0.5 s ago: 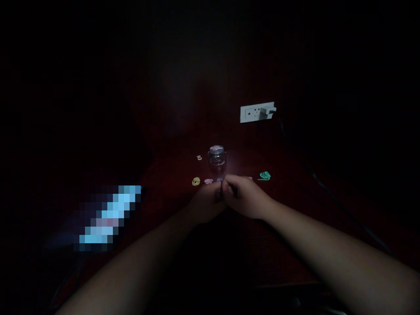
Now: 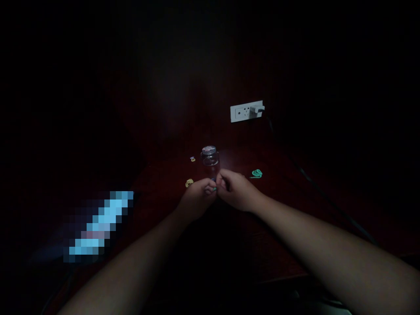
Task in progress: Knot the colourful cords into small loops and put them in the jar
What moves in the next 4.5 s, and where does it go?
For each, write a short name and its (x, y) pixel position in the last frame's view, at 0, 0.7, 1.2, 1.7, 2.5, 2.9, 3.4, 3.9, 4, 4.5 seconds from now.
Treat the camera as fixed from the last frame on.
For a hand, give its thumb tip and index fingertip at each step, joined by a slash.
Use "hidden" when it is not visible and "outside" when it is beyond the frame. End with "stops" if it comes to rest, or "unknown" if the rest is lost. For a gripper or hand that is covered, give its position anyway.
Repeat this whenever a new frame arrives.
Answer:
left hand: (219, 194)/(220, 193) (220, 190)/(217, 187) (218, 188)/(219, 185) (216, 186)/(216, 185) (216, 190)/(216, 189) (217, 190)/(217, 191) (215, 196)/(216, 197) (220, 197)/(219, 197) (220, 194)/(218, 193) (218, 187)/(212, 185)
right hand: (221, 190)/(220, 189) (219, 184)/(221, 187) (218, 184)/(220, 187) (216, 188)/(219, 189) (216, 191)/(221, 194) (217, 192)/(221, 194) (219, 197)/(220, 199) (221, 198)/(219, 195) (221, 192)/(221, 192) (219, 186)/(217, 187)

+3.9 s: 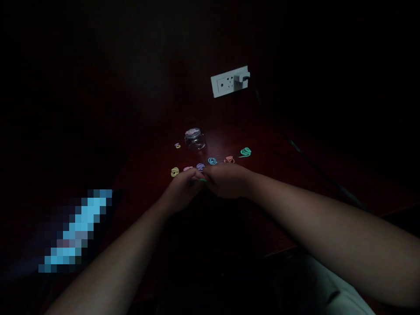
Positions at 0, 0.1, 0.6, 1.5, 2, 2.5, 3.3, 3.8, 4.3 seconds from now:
small green cord: (202, 180) (202, 176) (197, 171) (202, 169) stops
left hand: (206, 183)/(205, 183) (206, 180)/(205, 179) (203, 173)/(197, 172) (200, 171)/(204, 174) (201, 173)/(202, 175) (202, 173)/(203, 172) (200, 172)/(199, 172) (200, 172)/(199, 172) (201, 174)/(203, 172)
right hand: (208, 184)/(206, 181) (207, 177)/(208, 178) (204, 172)/(203, 173) (206, 173)/(208, 174) (203, 170)/(205, 172) (203, 170)/(207, 170) (201, 165)/(206, 172) (202, 173)/(205, 174) (205, 172)/(207, 172)

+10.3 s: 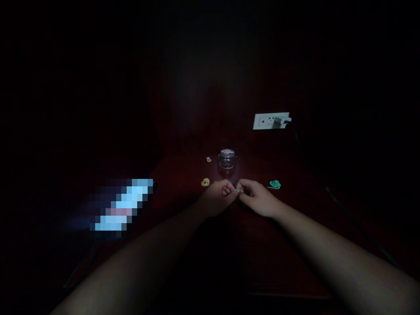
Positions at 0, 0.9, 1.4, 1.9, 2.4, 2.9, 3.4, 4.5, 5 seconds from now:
left hand: (238, 193)/(234, 195) (239, 195)/(235, 197) (238, 196)/(235, 198) (236, 203)/(236, 204) (237, 196)/(234, 198) (228, 187)/(225, 187) (234, 193)/(233, 195) (238, 193)/(235, 198) (239, 193)/(236, 198)
right hand: (238, 195)/(240, 196) (239, 197)/(240, 197) (240, 198)/(241, 198) (241, 207)/(237, 205) (239, 199)/(240, 199) (239, 196)/(241, 196) (237, 195)/(240, 197) (238, 198)/(241, 199) (238, 200)/(241, 200)

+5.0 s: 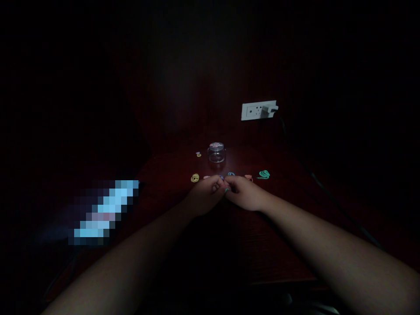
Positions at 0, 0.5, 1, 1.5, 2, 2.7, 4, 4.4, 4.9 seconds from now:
right hand: (227, 194)/(230, 194) (228, 196)/(225, 196) (229, 198)/(222, 196) (229, 198)/(222, 197) (229, 199)/(221, 197) (228, 199)/(220, 197) (230, 203)/(223, 201) stops

